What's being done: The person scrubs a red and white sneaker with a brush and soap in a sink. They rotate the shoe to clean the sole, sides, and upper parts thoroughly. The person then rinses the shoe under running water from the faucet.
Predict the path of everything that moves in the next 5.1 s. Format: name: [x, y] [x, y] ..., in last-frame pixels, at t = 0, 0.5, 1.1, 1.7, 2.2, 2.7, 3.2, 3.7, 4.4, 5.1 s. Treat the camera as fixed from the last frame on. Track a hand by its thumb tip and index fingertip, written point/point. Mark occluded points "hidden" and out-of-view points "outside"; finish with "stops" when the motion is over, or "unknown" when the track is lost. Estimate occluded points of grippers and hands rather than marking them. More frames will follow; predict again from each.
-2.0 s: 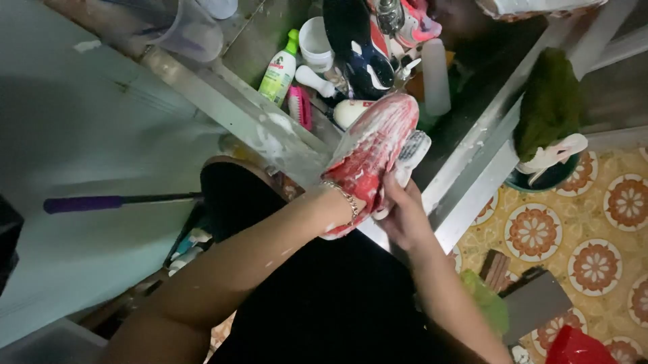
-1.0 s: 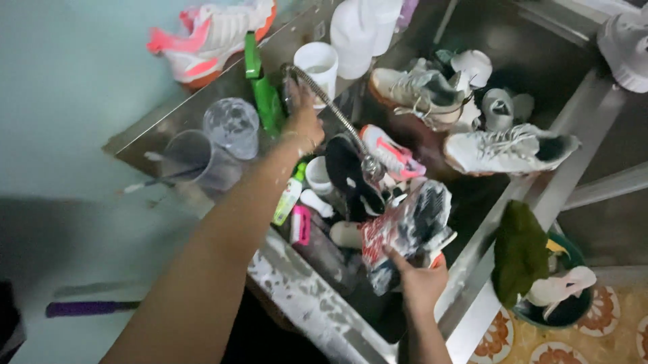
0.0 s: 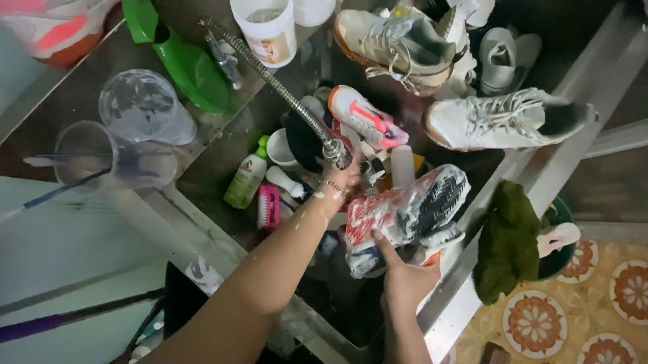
red and white sneaker: [405, 217] [408, 215] [403, 214] [373, 235] [346, 233] [304, 224] [300, 221] [318, 248] [340, 265] [353, 279]
white brush with orange handle: [436, 248] [440, 246] [437, 241] [418, 237] [396, 239] [379, 241] [363, 272] [339, 318] [352, 330] [384, 323]
metal faucet handle: [226, 63] [226, 63] [226, 63] [227, 55] [219, 82] hidden hidden hidden hidden hidden
left hand: [352, 147]/[351, 160] [373, 118]/[362, 123] [331, 140]/[326, 138] [262, 96]/[252, 64] [320, 241]/[339, 239] [276, 237]/[294, 225] [283, 245]/[280, 217] [314, 262]/[303, 226] [345, 284]/[326, 243] [356, 308]/[339, 256]
right hand: [377, 229]/[416, 227] [379, 229]/[412, 226] [376, 230]/[411, 230] [381, 245]/[391, 221] [367, 252]/[351, 244] [374, 248]/[383, 241] [360, 266]/[373, 255] [343, 331]/[347, 323] [351, 327]/[355, 329] [363, 327]/[368, 329]

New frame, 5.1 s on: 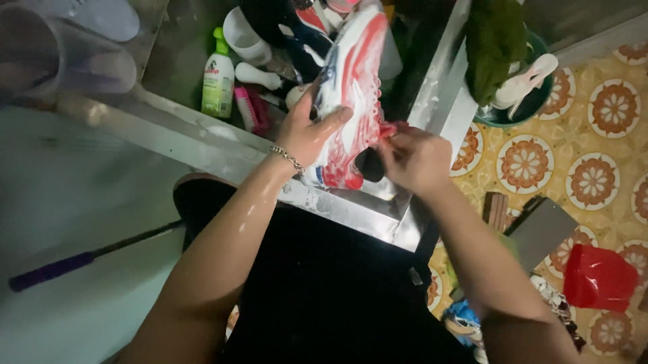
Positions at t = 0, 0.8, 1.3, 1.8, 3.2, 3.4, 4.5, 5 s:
red and white sneaker: [350, 98] [351, 101] [346, 102] [345, 96] [377, 108] [378, 109] [382, 104] [382, 111]
white brush with orange handle: [390, 142] [368, 168] [372, 160] [391, 134] hidden hidden hidden [373, 193]
left hand: [360, 113]/[331, 91] [359, 107]/[336, 93] [354, 106]/[334, 95] [350, 109]/[329, 93] [366, 160]/[343, 107] [366, 159]/[341, 103] [369, 150]/[346, 107] [361, 152]/[342, 107]
right hand: [372, 151]/[377, 154] [363, 162]/[374, 170] [364, 161]/[370, 166] [374, 145]/[385, 153] [365, 185]/[380, 188] [362, 179]/[381, 182] [355, 183]/[359, 192] [362, 192]/[367, 195]

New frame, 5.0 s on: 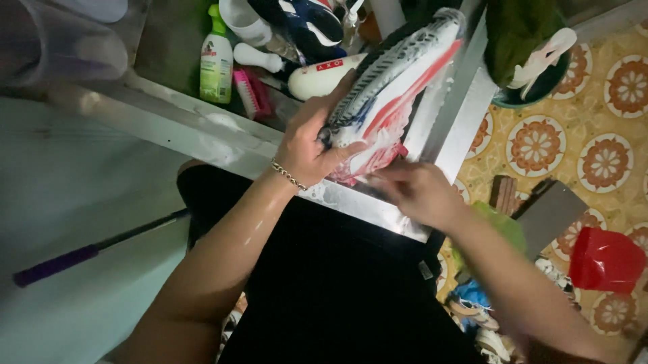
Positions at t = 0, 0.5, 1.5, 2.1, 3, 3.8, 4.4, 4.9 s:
red and white sneaker: [395, 96] [395, 93] [383, 90] [386, 94] [368, 79] [395, 93] [406, 97] [414, 106]
white brush with orange handle: [383, 183] [371, 179] [372, 179] [363, 179] [380, 175] [383, 191] [385, 202] [391, 198]
left hand: [371, 141]/[351, 91] [371, 139]/[350, 89] [371, 136]/[353, 80] [366, 135]/[352, 84] [355, 118]/[337, 76] [375, 132]/[361, 111] [391, 132]/[376, 105] [406, 132]/[378, 128]
right hand: [371, 182]/[376, 185] [363, 177]/[374, 186] [373, 186]/[375, 187] [367, 185]/[376, 192] [374, 154]/[379, 166] [374, 183]/[379, 192] [376, 176]/[374, 191] [378, 187]/[376, 190]

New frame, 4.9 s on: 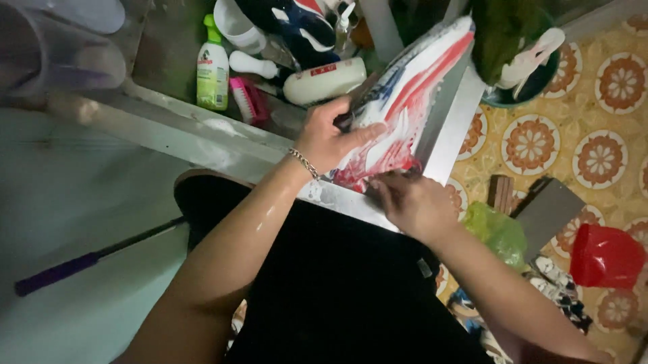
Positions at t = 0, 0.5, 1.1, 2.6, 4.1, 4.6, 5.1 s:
red and white sneaker: [403, 104] [393, 93] [310, 103] [337, 168] [332, 152] [335, 147] [334, 143]
white brush with orange handle: [386, 196] [391, 192] [482, 152] [443, 138] [363, 168] [349, 178] [350, 166]
left hand: [396, 130]/[370, 127] [375, 123]/[363, 101] [289, 96]/[295, 80] [267, 153]/[259, 172] [336, 191]/[330, 177] [336, 191]/[332, 159] [338, 182]/[328, 152]
right hand: [373, 185]/[371, 189] [393, 169]/[396, 192] [476, 161]/[476, 154] [396, 145]/[416, 148] [347, 174]/[363, 172] [344, 163]/[358, 159] [330, 177]/[354, 179]

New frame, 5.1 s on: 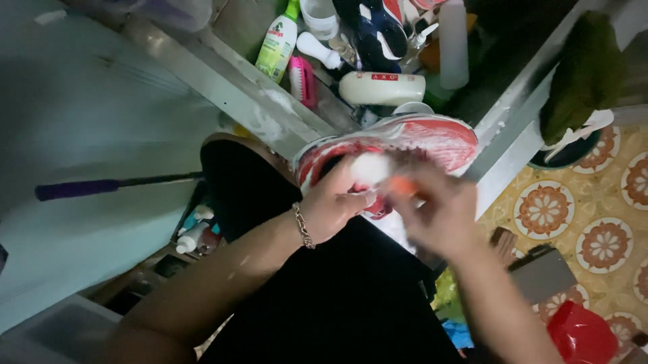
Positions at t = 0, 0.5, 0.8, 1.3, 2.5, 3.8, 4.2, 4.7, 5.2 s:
red and white sneaker: [390, 154] [294, 126] [289, 130] [304, 117] [342, 157] [357, 161] [371, 170] [379, 160] [374, 159]
white brush with orange handle: [393, 179] [426, 122] [417, 126] [417, 126] [435, 160] [404, 178] [418, 180] [384, 203] [368, 209]
left hand: [383, 192]/[380, 160] [287, 161]/[276, 136] [277, 158]/[271, 133] [299, 160]/[290, 146] [309, 155]/[327, 158] [322, 157]/[353, 150] [316, 156]/[370, 152] [299, 157]/[367, 160] [297, 160]/[371, 158]
right hand: [381, 185]/[404, 194] [430, 128]/[439, 125] [409, 66]/[430, 51] [411, 52]/[410, 55] [469, 150]/[421, 147] [417, 197]/[410, 166] [399, 193]/[402, 181] [379, 204]/[377, 200] [375, 208]/[375, 209]

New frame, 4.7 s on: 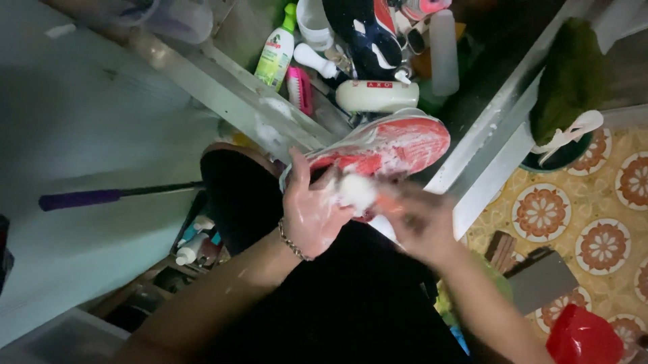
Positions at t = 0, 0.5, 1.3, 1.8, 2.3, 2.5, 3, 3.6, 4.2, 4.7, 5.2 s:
red and white sneaker: [373, 156] [368, 156] [365, 153] [363, 146] [360, 148] [357, 155] [373, 154] [373, 164] [335, 158] [335, 155] [345, 143]
white brush with orange handle: [379, 200] [364, 206] [413, 175] [384, 190] [387, 185] [416, 160] [371, 203] [364, 197] [500, 197] [473, 157] [420, 153]
left hand: [295, 154]/[361, 157] [293, 158]/[365, 155] [284, 145]/[357, 136] [277, 142]/[358, 136] [281, 148]/[358, 138] [283, 151]/[357, 144] [287, 160]/[364, 158] [306, 168]/[376, 166] [368, 176]/[332, 168] [356, 173]/[362, 168] [364, 188]/[367, 183]
right hand: [374, 200]/[372, 195] [370, 203]/[370, 204] [393, 190]/[396, 187] [380, 192]/[384, 194] [374, 196]/[393, 204] [398, 173]/[404, 175] [365, 197]/[376, 204] [368, 200]/[374, 205] [484, 197]/[505, 181] [472, 167]/[469, 155] [416, 166]/[416, 150]

